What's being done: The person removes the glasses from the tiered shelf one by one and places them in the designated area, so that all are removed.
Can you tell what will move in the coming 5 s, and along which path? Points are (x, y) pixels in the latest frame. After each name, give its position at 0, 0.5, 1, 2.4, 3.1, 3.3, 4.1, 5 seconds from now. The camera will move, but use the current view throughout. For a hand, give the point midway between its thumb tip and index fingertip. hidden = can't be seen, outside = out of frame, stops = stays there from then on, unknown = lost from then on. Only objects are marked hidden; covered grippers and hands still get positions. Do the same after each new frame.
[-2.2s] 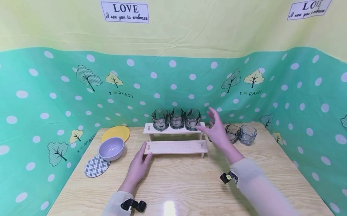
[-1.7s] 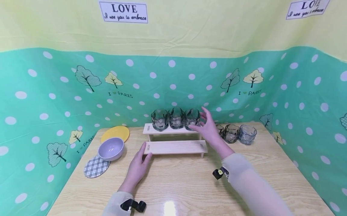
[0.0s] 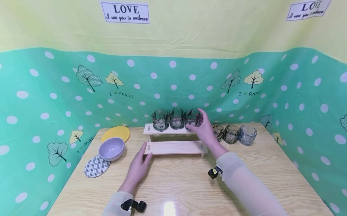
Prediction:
smoky gray glass: (193, 119) (193, 119) (194, 120) (214, 134) (220, 140) (220, 142) (219, 146) (219, 146)

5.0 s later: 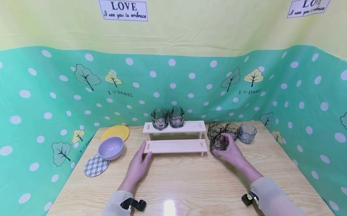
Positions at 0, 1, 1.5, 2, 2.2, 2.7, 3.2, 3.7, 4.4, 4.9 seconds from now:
right hand: (217, 143) (219, 137) (215, 130) (204, 125) (199, 124) (187, 120) (181, 116) (176, 114) stops

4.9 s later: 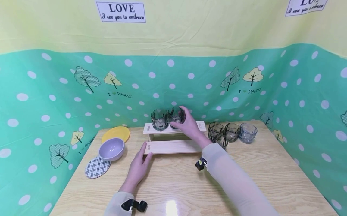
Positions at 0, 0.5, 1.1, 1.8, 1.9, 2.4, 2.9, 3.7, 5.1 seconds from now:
smoky gray glass: (177, 117) (177, 118) (179, 117) (181, 123) (183, 124) (191, 132) (208, 137) (235, 138) (238, 146)
right hand: (173, 114) (174, 114) (175, 114) (178, 121) (179, 123) (188, 130) (205, 134) (234, 136) (237, 143)

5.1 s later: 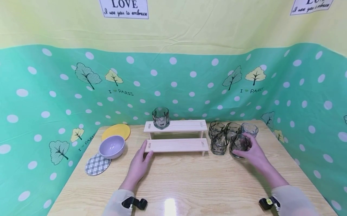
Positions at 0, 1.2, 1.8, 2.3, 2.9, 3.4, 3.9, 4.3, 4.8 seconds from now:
right hand: (238, 143) (235, 142) (238, 134) (225, 125) (202, 120) (187, 118) (176, 116) (169, 116) (163, 116)

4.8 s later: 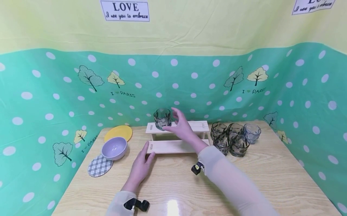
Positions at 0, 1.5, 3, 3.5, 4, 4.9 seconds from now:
smoky gray glass: (162, 119) (163, 118) (164, 120) (165, 120) (167, 121) (186, 129)
right hand: (165, 117) (160, 116) (160, 118) (161, 117) (164, 119) (183, 127)

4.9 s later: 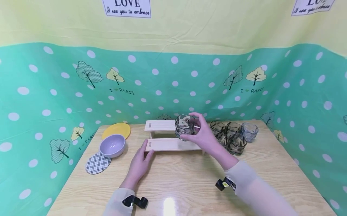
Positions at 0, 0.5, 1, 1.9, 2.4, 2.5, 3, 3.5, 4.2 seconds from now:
smoky gray glass: (186, 127) (200, 131) (219, 131) (258, 135) (265, 142) (265, 142) (261, 147) (257, 148) (255, 145)
right hand: (183, 125) (199, 129) (218, 129) (257, 132) (267, 138) (267, 139) (263, 145) (258, 146) (255, 143)

